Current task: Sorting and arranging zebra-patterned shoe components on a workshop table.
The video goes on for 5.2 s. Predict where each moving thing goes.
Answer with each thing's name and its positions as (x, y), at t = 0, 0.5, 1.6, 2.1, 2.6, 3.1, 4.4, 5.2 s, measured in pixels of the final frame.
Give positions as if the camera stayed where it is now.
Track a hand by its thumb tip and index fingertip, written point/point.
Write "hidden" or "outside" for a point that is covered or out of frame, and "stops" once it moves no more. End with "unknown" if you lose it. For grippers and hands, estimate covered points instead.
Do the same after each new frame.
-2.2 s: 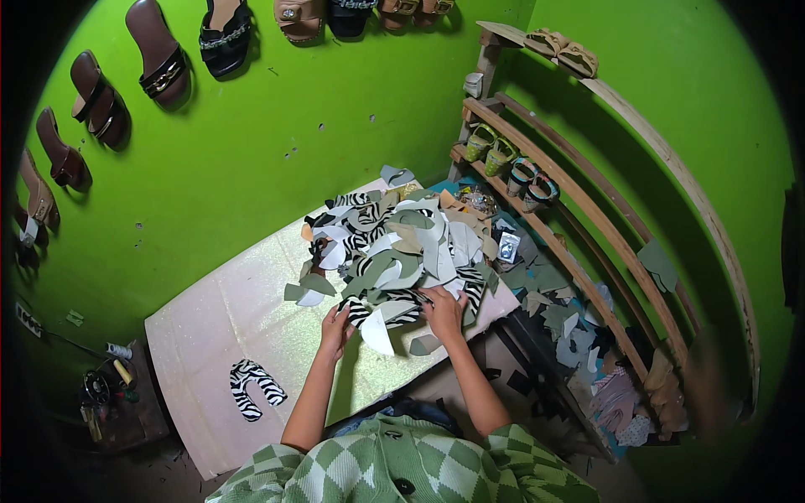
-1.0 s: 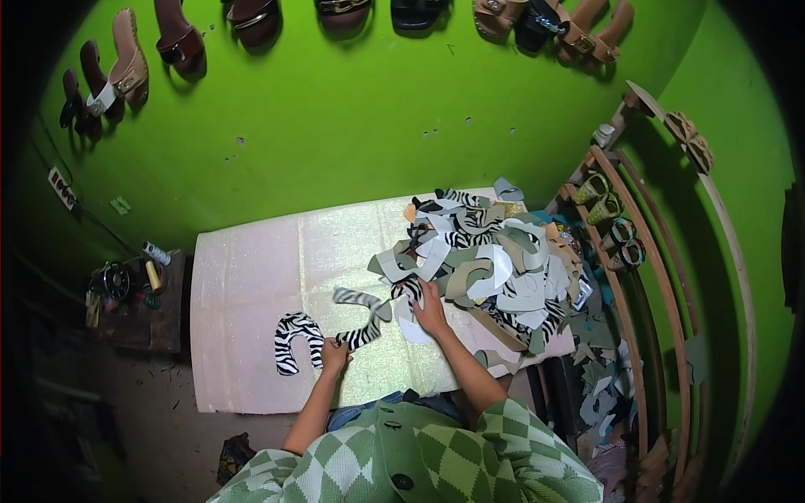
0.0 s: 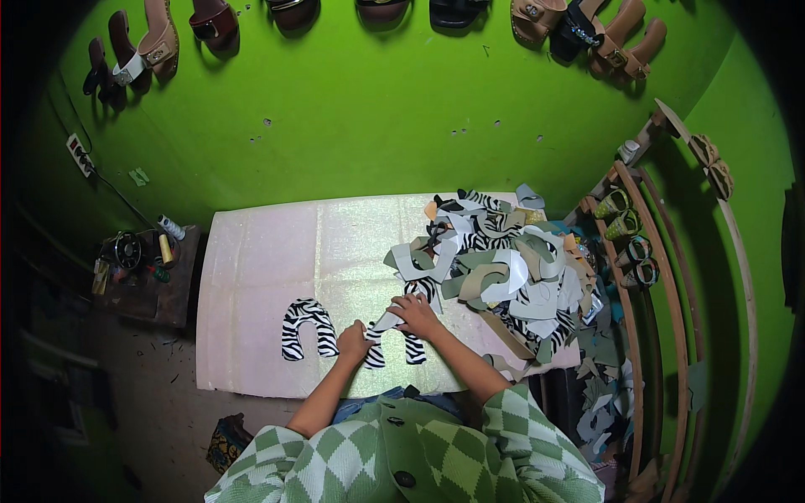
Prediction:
left hand: (373, 342)/(362, 330) (373, 320)/(363, 309) (375, 317)/(373, 314) (375, 323)/(366, 321) (375, 324)/(363, 322) (376, 324)/(363, 323) (383, 349)/(376, 328) (386, 345)/(384, 324)
right hand: (401, 326)/(390, 309) (394, 305)/(395, 306) (405, 315)/(407, 310) (405, 318)/(410, 316) (405, 319)/(411, 318) (406, 319)/(410, 319) (401, 340)/(394, 323) (398, 336)/(392, 320)

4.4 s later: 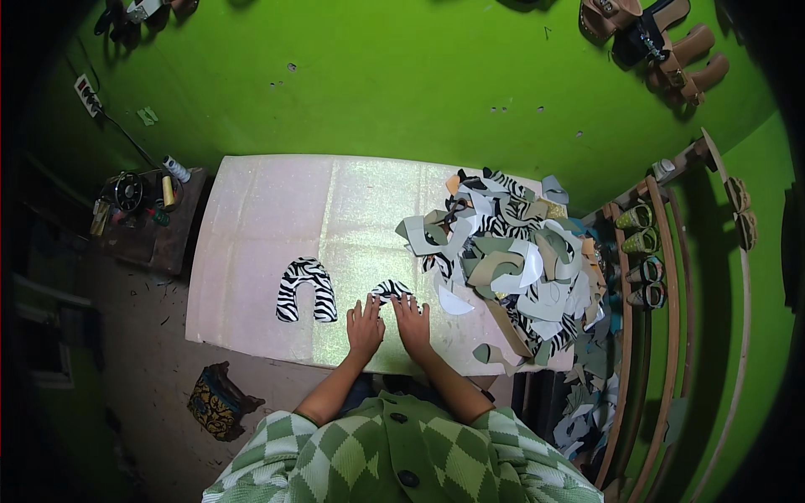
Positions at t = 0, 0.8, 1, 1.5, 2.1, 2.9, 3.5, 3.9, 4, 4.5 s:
zebra-patterned U-shaped shoe upper: (391, 297) (390, 294) (392, 294) (393, 296) (392, 297) (392, 299) (377, 299) (319, 285) (314, 282) (309, 280)
small zebra-patterned crescent piece: (391, 288) (391, 286) (392, 287) (392, 287) (392, 288) (391, 289) (378, 286) (319, 273) (314, 270) (308, 268)
left hand: (380, 320)/(376, 297) (383, 316)/(384, 294) (382, 314)/(385, 294) (374, 305)/(376, 291) (373, 318)/(370, 295) (367, 311)/(366, 299) (358, 292)/(357, 290) (302, 274)/(303, 273) (298, 276)/(298, 274) (299, 285)/(290, 273)
right hand: (399, 314)/(395, 295) (397, 309)/(394, 291) (400, 310)/(397, 293) (419, 310)/(408, 294) (411, 311)/(404, 293) (420, 308)/(416, 294) (398, 294)/(397, 295) (343, 279)/(345, 279) (337, 277)/(340, 277) (334, 281)/(344, 276)

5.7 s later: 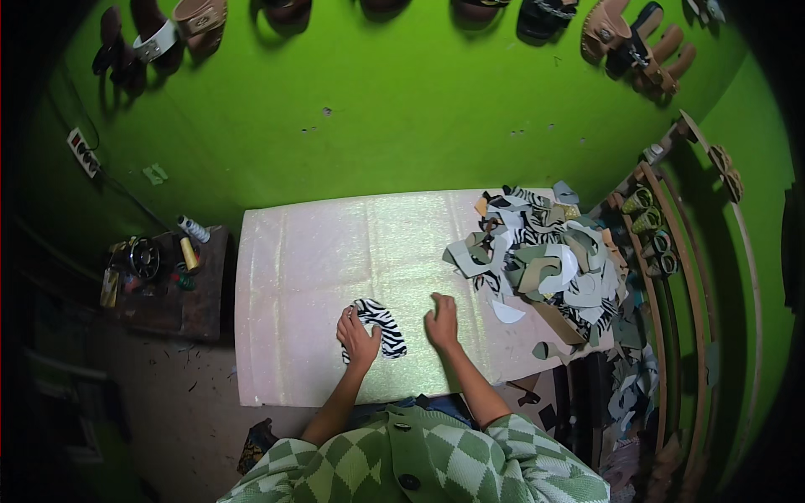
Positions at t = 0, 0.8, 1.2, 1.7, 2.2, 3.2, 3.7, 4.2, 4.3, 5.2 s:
zebra-patterned U-shaped shoe upper: hidden hidden (588, 318) (581, 321) (580, 305) (552, 293) (456, 333) (463, 332) stops
white half-moon piece: (506, 312) (506, 312) (506, 312) (506, 312) (506, 312) (506, 312) (506, 312) (499, 305) (500, 292) (509, 313)
left hand: (374, 327)/(356, 308) (517, 311)/(523, 298) (553, 323)/(555, 310) (559, 319)/(552, 313) (550, 279)/(551, 283) (496, 301)/(500, 289) (423, 344)/(416, 332) (430, 344)/(423, 320) (432, 342)/(424, 319) (453, 319)/(450, 314)
right hand: (432, 311)/(435, 295) (549, 311)/(551, 300) (590, 327)/(607, 320) (580, 323)/(590, 324) (576, 326)/(588, 320) (541, 318)/(553, 295) (461, 339)/(465, 326) (490, 311)/(506, 291) (490, 303)/(506, 284) (485, 322)/(480, 315)

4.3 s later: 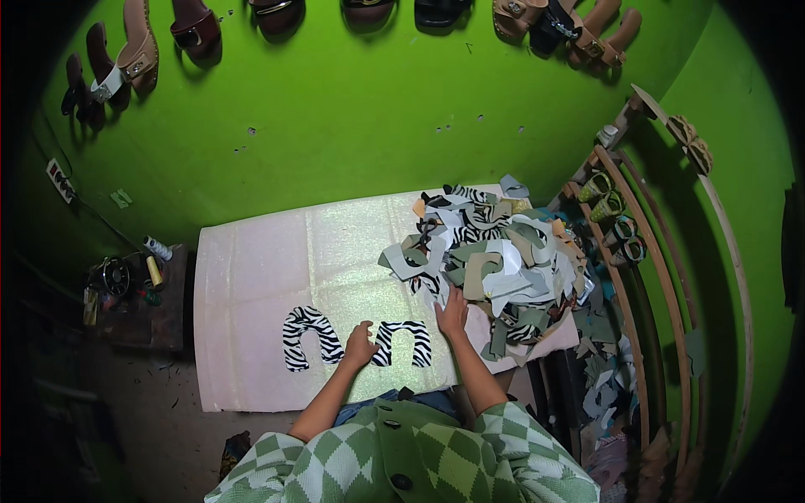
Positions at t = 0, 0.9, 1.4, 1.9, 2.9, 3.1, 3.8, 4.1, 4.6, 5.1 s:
white half-moon piece: (444, 293) (450, 314) stops
left hand: (379, 347)/(370, 323) (397, 322)/(396, 318) (388, 320)/(388, 313) (387, 322)/(382, 318) (384, 322)/(381, 317) (386, 323)/(388, 319) (392, 346)/(391, 327) (391, 345)/(390, 326) stops
right hand: (438, 305)/(454, 285) (431, 325)/(425, 318) (420, 318)/(419, 310) (419, 321)/(422, 318) (419, 321)/(423, 318) (418, 324)/(418, 318) (410, 340)/(403, 324) (414, 340)/(408, 324) (422, 333)/(416, 321) (434, 335)/(421, 322)

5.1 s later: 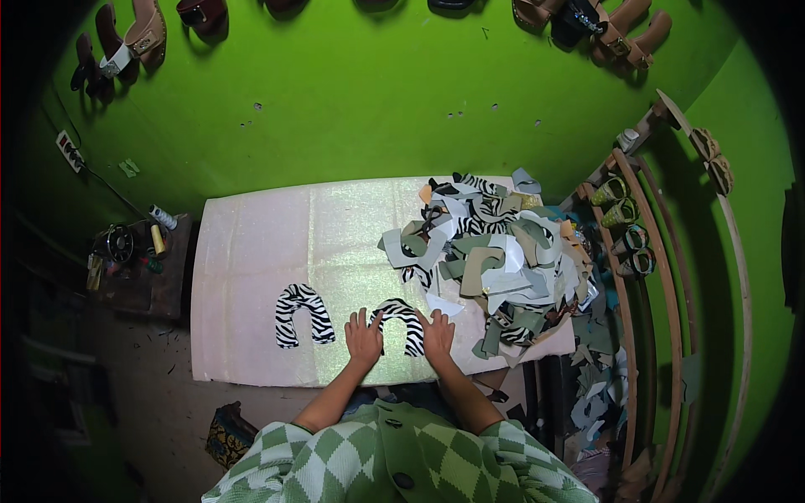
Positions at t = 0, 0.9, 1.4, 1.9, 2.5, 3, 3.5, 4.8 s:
zebra-patterned U-shaped shoe upper: (399, 316) (388, 323) (310, 309) (307, 306) (306, 304) (314, 306) (301, 303) (301, 303)
zebra-patterned U-shaped shoe upper: hidden hidden hidden hidden hidden (421, 277) (410, 258) (428, 258)
small zebra-patterned crescent piece: (395, 306) (385, 310) (308, 298) (304, 295) (304, 294) (308, 293) (299, 292) (299, 292)
left hand: (377, 331)/(380, 313) (371, 316)/(368, 317) (292, 305)/(291, 304) (289, 305)/(286, 303) (300, 321)/(298, 299) (311, 305)/(310, 289) (393, 263)/(390, 241) (409, 271)/(399, 245)
right hand: (427, 325)/(416, 311) (402, 313)/(402, 315) (332, 299)/(334, 298) (326, 298)/(331, 297) (320, 316)/(314, 295) (387, 291)/(386, 268) (426, 253)/(425, 248) (451, 251)/(448, 247)

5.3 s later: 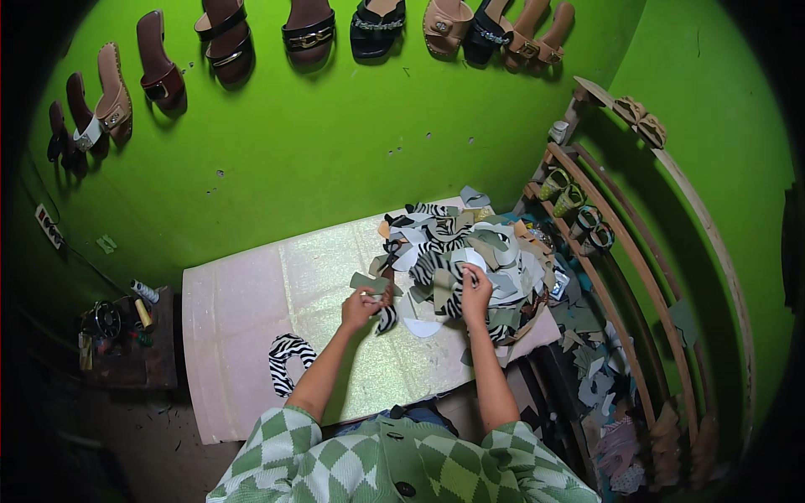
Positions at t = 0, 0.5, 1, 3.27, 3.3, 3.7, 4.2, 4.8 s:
zebra-patterned U-shaped shoe upper: (443, 279) (408, 312) (374, 352) stops
small zebra-patterned crescent piece: hidden hidden hidden (349, 315) (351, 315) (323, 316) (362, 335) (371, 335)
small zebra-patterned crescent piece: hidden hidden hidden (359, 328) (360, 327) (384, 314) (364, 316) (388, 316)
left hand: (382, 302)/(374, 291) (375, 282)/(381, 280) (350, 342)/(349, 337) (343, 323)/(342, 325) (345, 323)/(343, 324) (327, 329)/(326, 329) (356, 334)/(359, 333) (360, 341)/(355, 334)
right hand: (466, 272)/(463, 268) (422, 300)/(419, 297) (392, 329)/(389, 325) (366, 323)/(365, 321) (367, 324)/(366, 321) (384, 313)/(384, 304) (369, 327)/(368, 324) (382, 337)/(384, 330)

